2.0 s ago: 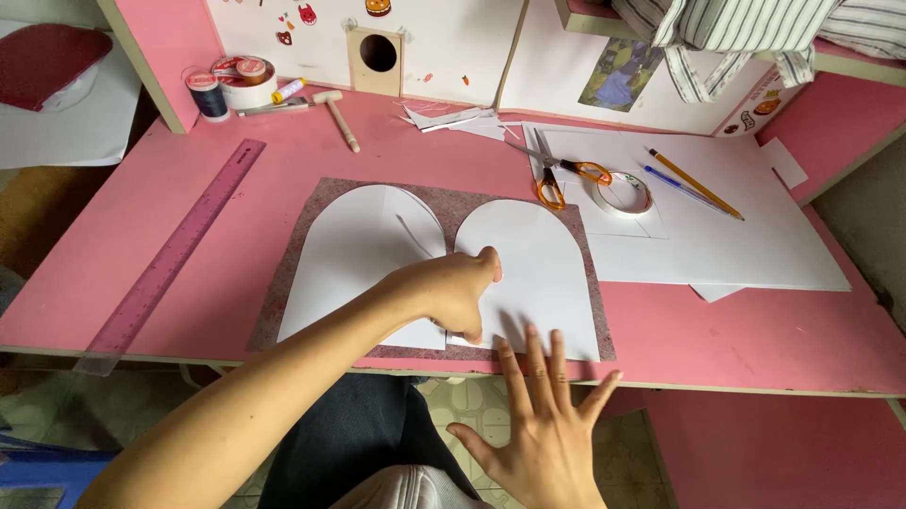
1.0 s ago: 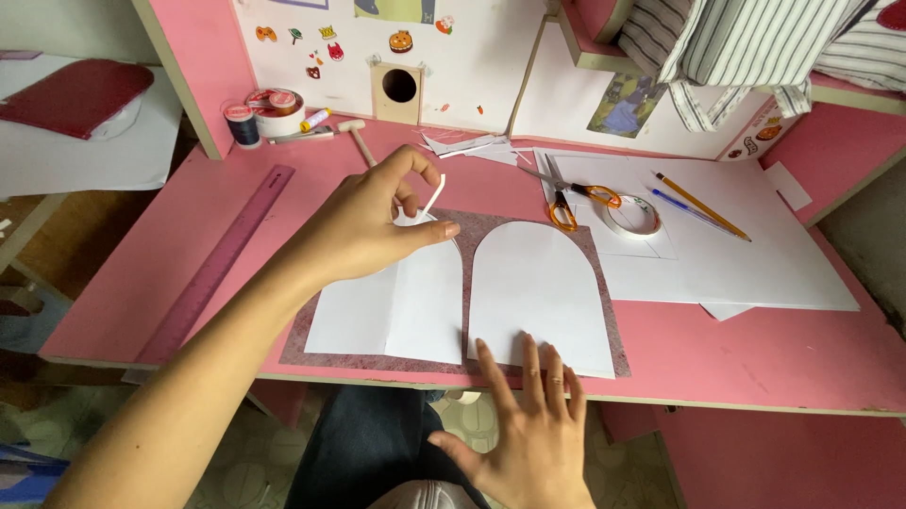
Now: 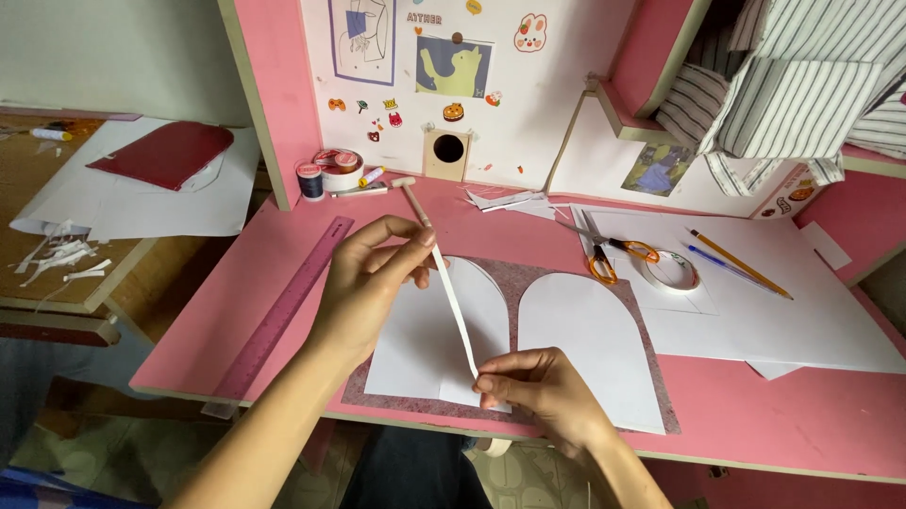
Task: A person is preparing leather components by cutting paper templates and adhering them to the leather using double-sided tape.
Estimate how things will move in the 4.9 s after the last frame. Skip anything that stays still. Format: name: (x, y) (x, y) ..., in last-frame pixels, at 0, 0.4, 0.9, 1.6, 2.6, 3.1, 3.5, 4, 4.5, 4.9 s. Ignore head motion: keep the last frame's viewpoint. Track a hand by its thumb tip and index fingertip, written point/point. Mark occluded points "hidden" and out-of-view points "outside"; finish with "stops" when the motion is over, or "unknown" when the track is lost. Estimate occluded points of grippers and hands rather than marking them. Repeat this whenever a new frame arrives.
strip of white double-sided tape: (454, 308) (445, 342) (434, 379) (438, 391) (439, 394) (439, 394) (438, 394) (438, 396) (439, 394) (428, 393)
left hand: (429, 238)/(431, 245) (400, 302)/(393, 305) (375, 368)/(362, 368) (380, 379)/(371, 385) (381, 381)/(376, 388) (381, 380)/(375, 394) (377, 378)/(374, 393) (379, 382)/(373, 395) (377, 383)/(372, 394) (365, 381)/(368, 388)
right hand: (480, 386)/(476, 374) (503, 374)/(510, 386) (488, 391)/(505, 404) (492, 405)/(511, 411) (496, 408)/(516, 411) (495, 407)/(541, 387) (493, 406)/(543, 377) (491, 407)/(525, 407) (480, 382)/(483, 372) (440, 397)/(451, 380)

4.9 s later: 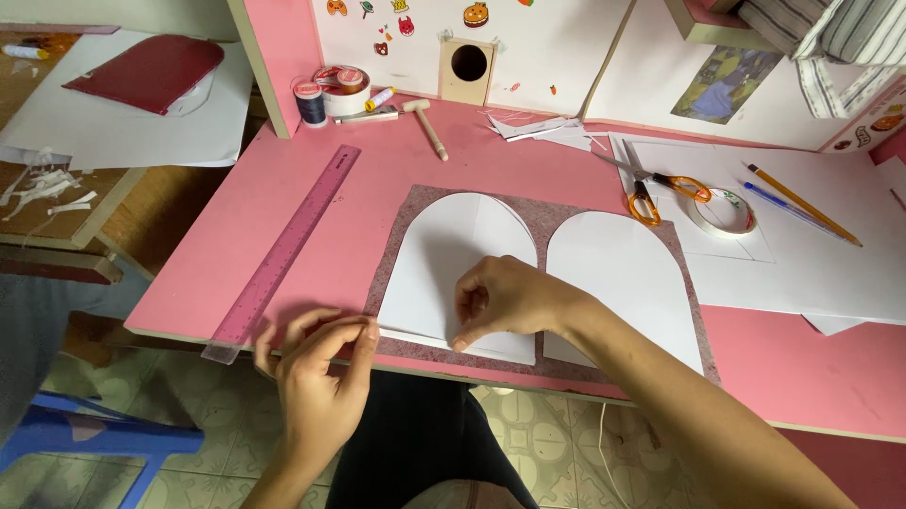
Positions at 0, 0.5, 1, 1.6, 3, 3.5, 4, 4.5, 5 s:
strip of white double-sided tape: (446, 345) (443, 344) (445, 341) (451, 339) (419, 332) (426, 334) (433, 336) (450, 341) hidden
left hand: (375, 331)/(379, 338) (366, 325)/(366, 302) (359, 332)/(358, 323) (383, 318)/(388, 317) (367, 316)/(367, 312) (432, 358)/(436, 333) (376, 347)/(361, 308) (414, 353)/(418, 326) (456, 346)/(407, 264)
right hand: (459, 349)/(471, 331) (443, 345)/(474, 326) (441, 328)/(471, 326) (430, 324)/(411, 320) (453, 326)/(420, 332) (462, 333)/(438, 336) (478, 331)/(453, 318) (508, 360)/(519, 325) (516, 366)/(501, 302)

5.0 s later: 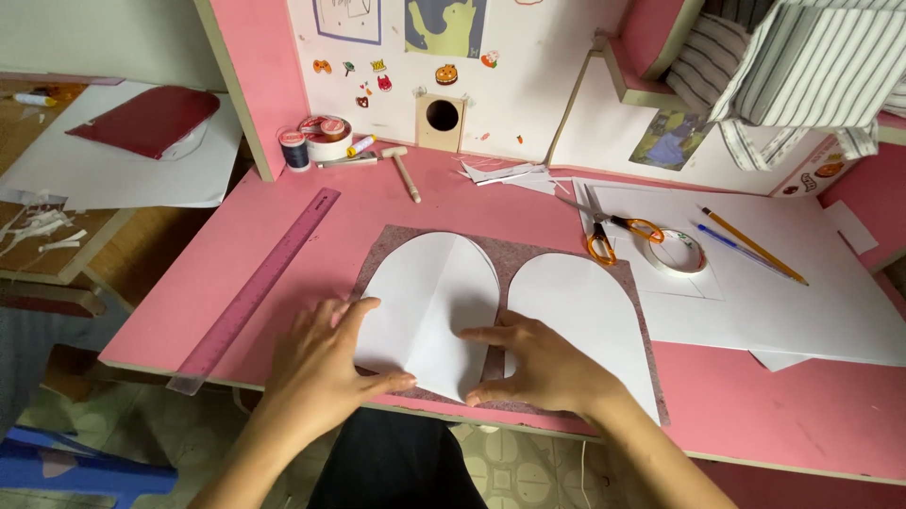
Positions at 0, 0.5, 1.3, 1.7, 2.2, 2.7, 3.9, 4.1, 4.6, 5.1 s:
arch-shaped white paper template: (432, 311) (425, 314) (434, 316) (466, 181) (443, 154) (502, 213) (512, 238) stops
orange-handled scissors: (600, 218) (600, 218) (600, 218) (597, 219) (593, 219) (572, 198) (589, 190) stops
left hand: (414, 381)/(371, 302) (343, 345)/(344, 303) (407, 328)/(386, 261) (446, 190)/(445, 174) (419, 200)/(418, 195) (447, 201)/(471, 219) (456, 227)/(496, 257) stops
right hand: (467, 401)/(459, 339) (472, 401)/(462, 341) (612, 247)/(622, 213) (605, 247)/(618, 223) (600, 252)/(621, 211) (567, 249)/(550, 211) (572, 235)/(560, 207) (571, 237)/(564, 203) (570, 236)/(562, 202) (579, 233)/(565, 205)

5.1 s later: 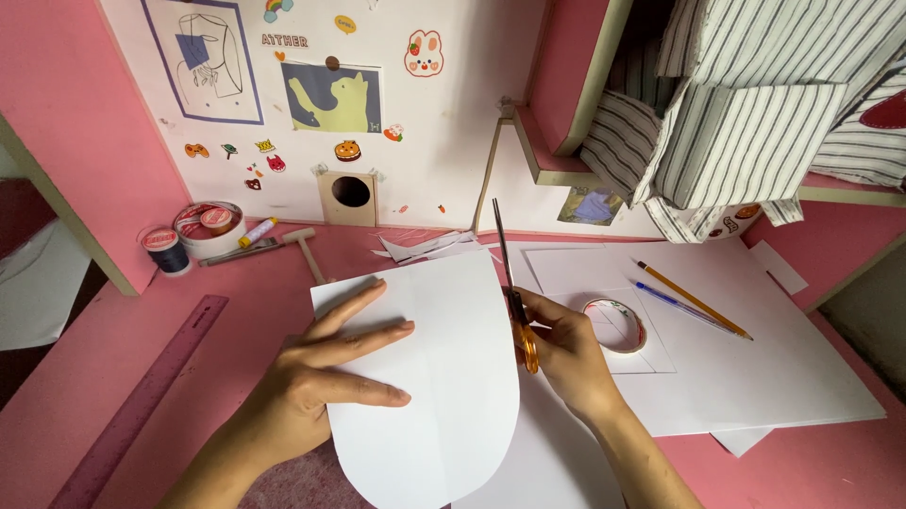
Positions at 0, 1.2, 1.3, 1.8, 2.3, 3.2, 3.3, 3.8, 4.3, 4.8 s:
arch-shaped white paper template: (419, 373) (349, 456) stops
orange-handled scissors: (511, 287) (470, 311) (464, 314) (430, 353) (429, 348) (433, 349) (433, 353) (508, 285) (522, 277) (520, 283)
left hand: (349, 359)/(406, 400) (311, 363)/(322, 349) (306, 369)/(313, 366) (383, 363)/(400, 341) (391, 357)/(398, 350) (403, 350)/(408, 362) (405, 361)/(416, 358) (368, 355)/(366, 357) (378, 445)/(386, 348) (392, 416)/(384, 332)
right hand: (509, 334)/(489, 302) (496, 352)/(494, 285) (492, 354)/(489, 288) (463, 375)/(447, 330) (468, 371)/(456, 327) (476, 352)/(460, 319) (475, 348)/(462, 316) (533, 316)/(533, 271) (548, 308)/(540, 294) (605, 332)/(610, 332)

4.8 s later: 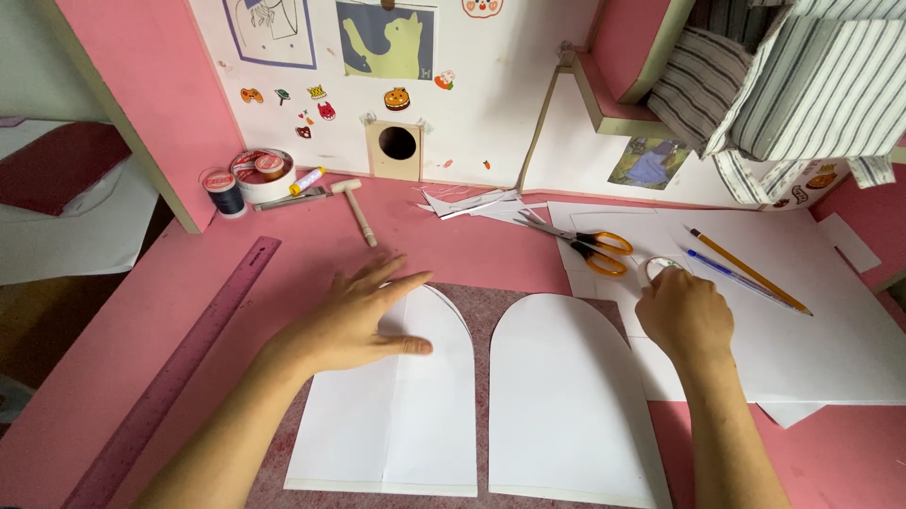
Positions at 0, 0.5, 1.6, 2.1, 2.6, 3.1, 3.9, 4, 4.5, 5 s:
roll of white double-sided tape: (670, 280) (490, 284) (492, 335) (473, 307) (474, 287) (480, 291) (485, 315) (481, 319) (479, 310) (488, 315)
left hand: (435, 355)/(428, 277) (446, 305)/(454, 261) (460, 321)/(477, 285) (450, 332)/(475, 311) (439, 279)/(461, 274) (455, 301)/(462, 273) (442, 331)/(440, 338) (430, 334)/(425, 340) (444, 315)/(452, 338) (471, 329)/(478, 310)
right hand: (650, 296)/(655, 297) (508, 318)/(500, 318) (525, 342)/(495, 318) (495, 321)/(493, 278) (508, 315)/(510, 295) (512, 311)/(514, 292) (521, 311)/(514, 287) (514, 322)/(506, 300) (513, 326)/(515, 309) (495, 335)/(498, 312)

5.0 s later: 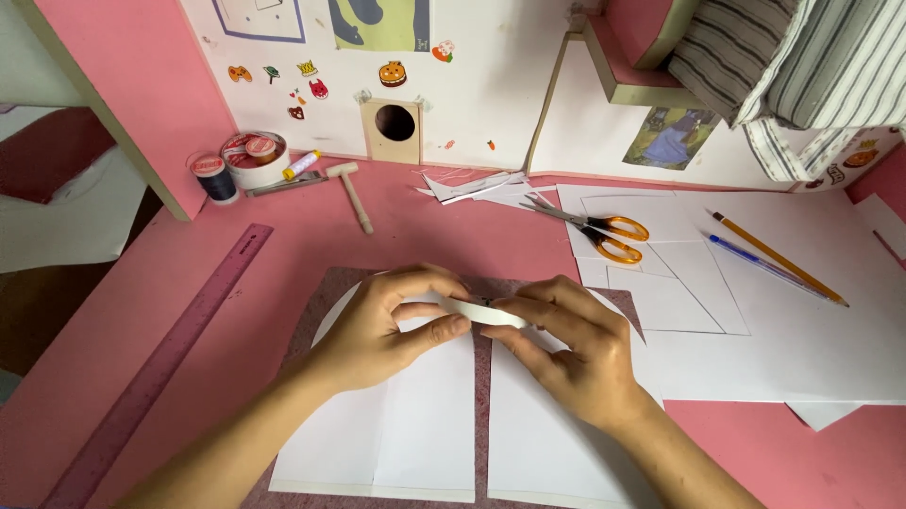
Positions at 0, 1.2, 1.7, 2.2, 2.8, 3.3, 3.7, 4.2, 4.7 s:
roll of white double-sided tape: (478, 311) (483, 334) (491, 291) (499, 286) (491, 293) (466, 310) (467, 322) (449, 326) (450, 323)
left hand: (465, 324)/(474, 303) (469, 330)/(470, 336) (461, 312)/(464, 325) (474, 335)/(462, 296) (454, 306)/(454, 303) (435, 406)/(434, 401) (432, 471)/(436, 468) (416, 479)/(420, 493) (431, 486)/(435, 497)
right hand: (492, 332)/(495, 306) (498, 328)/(483, 307) (495, 315)/(507, 263) (506, 330)/(503, 251) (500, 338)/(494, 329) (487, 336)/(484, 328) (476, 349)/(469, 344) (465, 350)/(453, 350) (465, 348)/(458, 349)

